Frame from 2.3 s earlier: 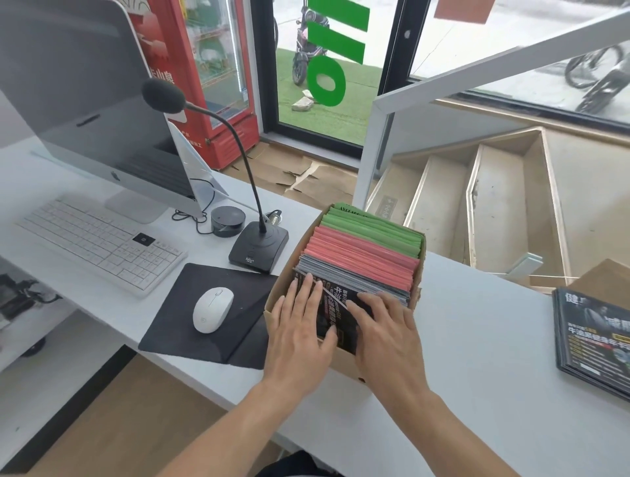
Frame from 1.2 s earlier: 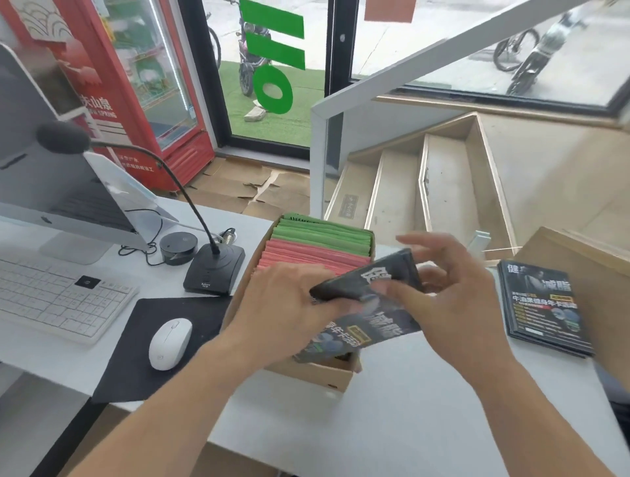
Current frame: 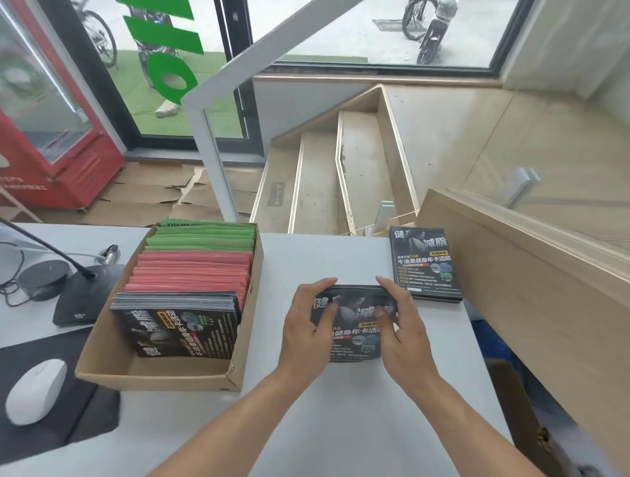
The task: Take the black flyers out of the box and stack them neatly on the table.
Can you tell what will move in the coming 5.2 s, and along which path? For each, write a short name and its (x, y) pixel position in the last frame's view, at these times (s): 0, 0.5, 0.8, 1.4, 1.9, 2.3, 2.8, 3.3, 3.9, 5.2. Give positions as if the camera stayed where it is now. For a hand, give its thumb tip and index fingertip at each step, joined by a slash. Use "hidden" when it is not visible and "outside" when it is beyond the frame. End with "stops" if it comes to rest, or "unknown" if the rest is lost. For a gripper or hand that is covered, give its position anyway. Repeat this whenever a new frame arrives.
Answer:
bunch of black flyers: (352, 323) (357, 314) (384, 291) (423, 264) (427, 267) (425, 266) (424, 261) stops
bunch of black flyers: (181, 332) (181, 332) (181, 332) (181, 332) (181, 332) (181, 332) (181, 332) (181, 332) (181, 332) (180, 357)
left hand: (332, 303)/(335, 280) (332, 297)/(339, 281) (365, 247)/(371, 235) (398, 245)/(404, 213) (419, 299)/(395, 251) (413, 292)/(397, 246) (414, 296)/(388, 239) (238, 300)/(235, 269) (202, 345)/(167, 296) (175, 352)/(168, 346)
right hand: (382, 310)/(378, 279) (382, 310)/(393, 273) (412, 276)/(432, 239) (453, 250)/(457, 220) (418, 241)/(426, 218) (417, 239)/(416, 231) (415, 231)/(412, 214) (306, 267)/(296, 243) (224, 349)/(211, 313) (206, 342)/(183, 340)

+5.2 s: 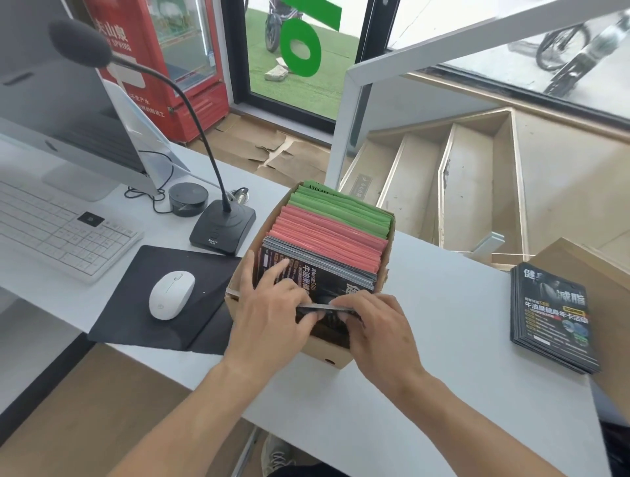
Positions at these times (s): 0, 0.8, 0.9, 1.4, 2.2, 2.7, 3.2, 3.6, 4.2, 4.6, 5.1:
bunch of black flyers: (315, 317) (464, 337) (485, 355) (511, 330) (486, 342) (480, 347) (492, 337) (495, 303) (477, 295) (478, 296) (487, 292)
left hand: (318, 311)/(310, 302) (480, 289)/(485, 292) (508, 315)/(506, 318) (486, 315)/(472, 285) (490, 325)/(489, 287) (476, 319)/(476, 288) (471, 311)/(491, 299) (486, 271)/(499, 252) (474, 326)/(457, 264) (473, 324)/(459, 268) (475, 326)/(462, 269)
right hand: (349, 313)/(334, 304) (518, 304)/(546, 264) (530, 315)/(559, 262) (577, 341)/(593, 335) (522, 338)/(544, 298) (520, 347)/(521, 316) (528, 342)/(530, 314) (530, 294)/(531, 269) (501, 271)/(492, 253) (505, 271)/(494, 260) (497, 262)/(487, 240)

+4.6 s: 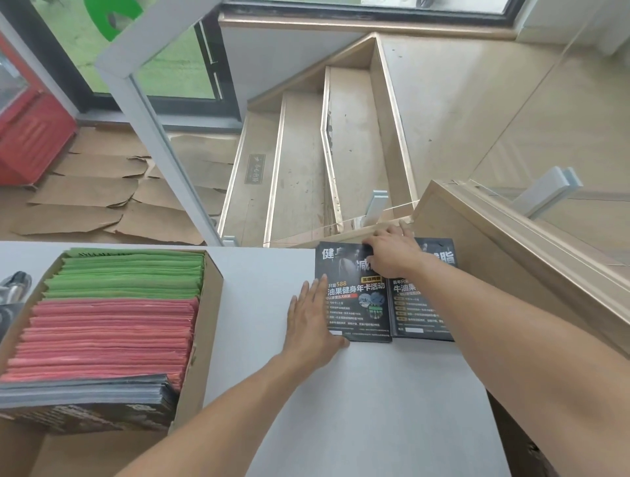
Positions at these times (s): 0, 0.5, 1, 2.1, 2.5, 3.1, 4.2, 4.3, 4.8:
bunch of black flyers: (89, 415) (89, 415) (89, 415) (97, 455) outside (164, 444) (304, 411) (304, 412) (316, 404)
left hand: (349, 335)/(319, 273) (342, 346)/(312, 283) (91, 415)/(88, 372) outside/(45, 418) outside/(18, 462) (94, 450)/(132, 406) (261, 399)/(273, 373) (263, 402)/(276, 374) (283, 371)/(271, 328)
right hand: (373, 252)/(364, 240) (352, 255)/(338, 231) (153, 409)/(127, 396) (145, 462)/(107, 428) outside (213, 418)/(247, 354) (345, 397)/(327, 378) (346, 401)/(329, 382) (357, 372)/(341, 356)

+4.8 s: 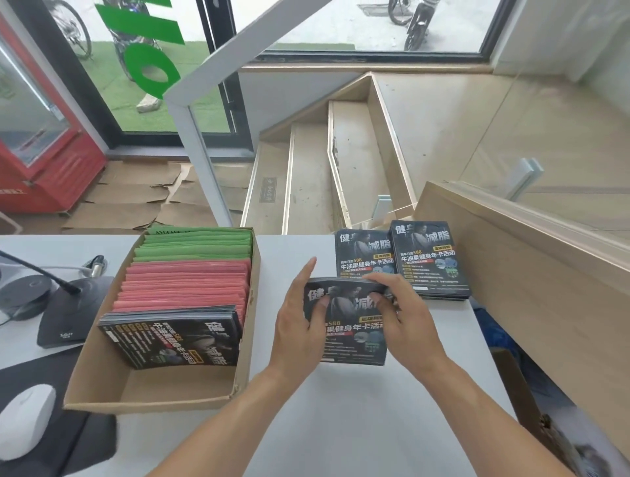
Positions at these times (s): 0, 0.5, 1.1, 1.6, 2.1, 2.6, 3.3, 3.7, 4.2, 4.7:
bunch of black flyers: (348, 321) (355, 246) (369, 264) (368, 263) stops
bunch of black flyers: (174, 341) (174, 341) (174, 341) (174, 341) (174, 341) (174, 341) (174, 341) (192, 351) (188, 346) (186, 359)
left hand: (323, 297)/(315, 260) (357, 291)/(331, 248) (345, 298)/(330, 257) (345, 296)/(328, 259) (351, 296)/(326, 259) (210, 321)/(201, 293) (188, 358)/(160, 316) (186, 361)/(156, 314) (181, 365)/(157, 315) (176, 373)/(153, 326)
right hand: (378, 296)/(366, 278) (370, 213)/(360, 203) (374, 235)/(360, 227) (361, 237)/(359, 230) (354, 273)/(349, 257) (251, 318)/(236, 301) (212, 360)/(214, 314) (209, 365)/(212, 324) (211, 363)/(213, 322) (216, 367)/(194, 346)

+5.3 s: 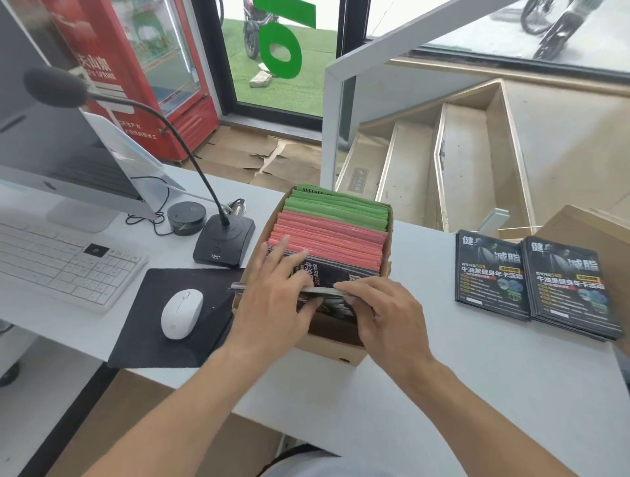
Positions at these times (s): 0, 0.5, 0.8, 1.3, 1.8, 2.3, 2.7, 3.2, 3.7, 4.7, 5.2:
bunch of black flyers: (317, 300) (442, 274) (501, 307) (521, 326) (515, 320) (510, 290) (492, 258) (495, 272) (499, 268) stops
left hand: (318, 299)/(311, 291) (425, 247)/(419, 232) (479, 294)/(483, 284) (491, 306)/(488, 260) (471, 298)/(499, 277) (479, 253)/(497, 227) (485, 284)/(446, 243) (469, 299)/(456, 254) (479, 307)/(453, 256) (320, 281)/(311, 244) (317, 285)/(313, 255)
right hand: (353, 296)/(338, 283) (486, 249)/(501, 217) (533, 303)/(536, 287) (532, 319)/(584, 284) (546, 323)/(550, 294) (544, 280)/(545, 254) (518, 234)/(506, 215) (510, 253)/(494, 230) (493, 272)/(482, 255) (428, 263)/(418, 242) (363, 294)/(352, 273)

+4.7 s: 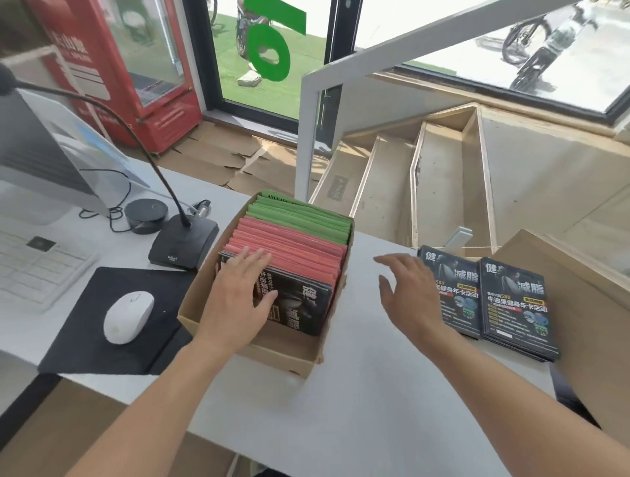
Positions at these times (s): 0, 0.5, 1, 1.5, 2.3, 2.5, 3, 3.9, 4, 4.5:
bunch of black flyers: (279, 298) (279, 298) (274, 303) (265, 303) (351, 316) (403, 321) (464, 338) (473, 346) (474, 343) (457, 272)
left hand: (275, 292)/(268, 253) (272, 295)/(270, 264) (265, 297)/(269, 276) (255, 310)/(263, 293) (377, 298)/(347, 294) (429, 298)/(391, 296) (454, 320)/(439, 310) (431, 324)/(473, 303) (433, 318)/(473, 297) (441, 266)/(420, 224)
right hand: (384, 279)/(376, 257) (317, 306)/(307, 285) (311, 317)/(297, 299) (305, 324)/(292, 316) (384, 275)/(399, 232) (468, 288)/(489, 249) (482, 336)/(496, 324) (504, 350)/(510, 319) (503, 345)/(514, 315) (484, 252)/(488, 229)

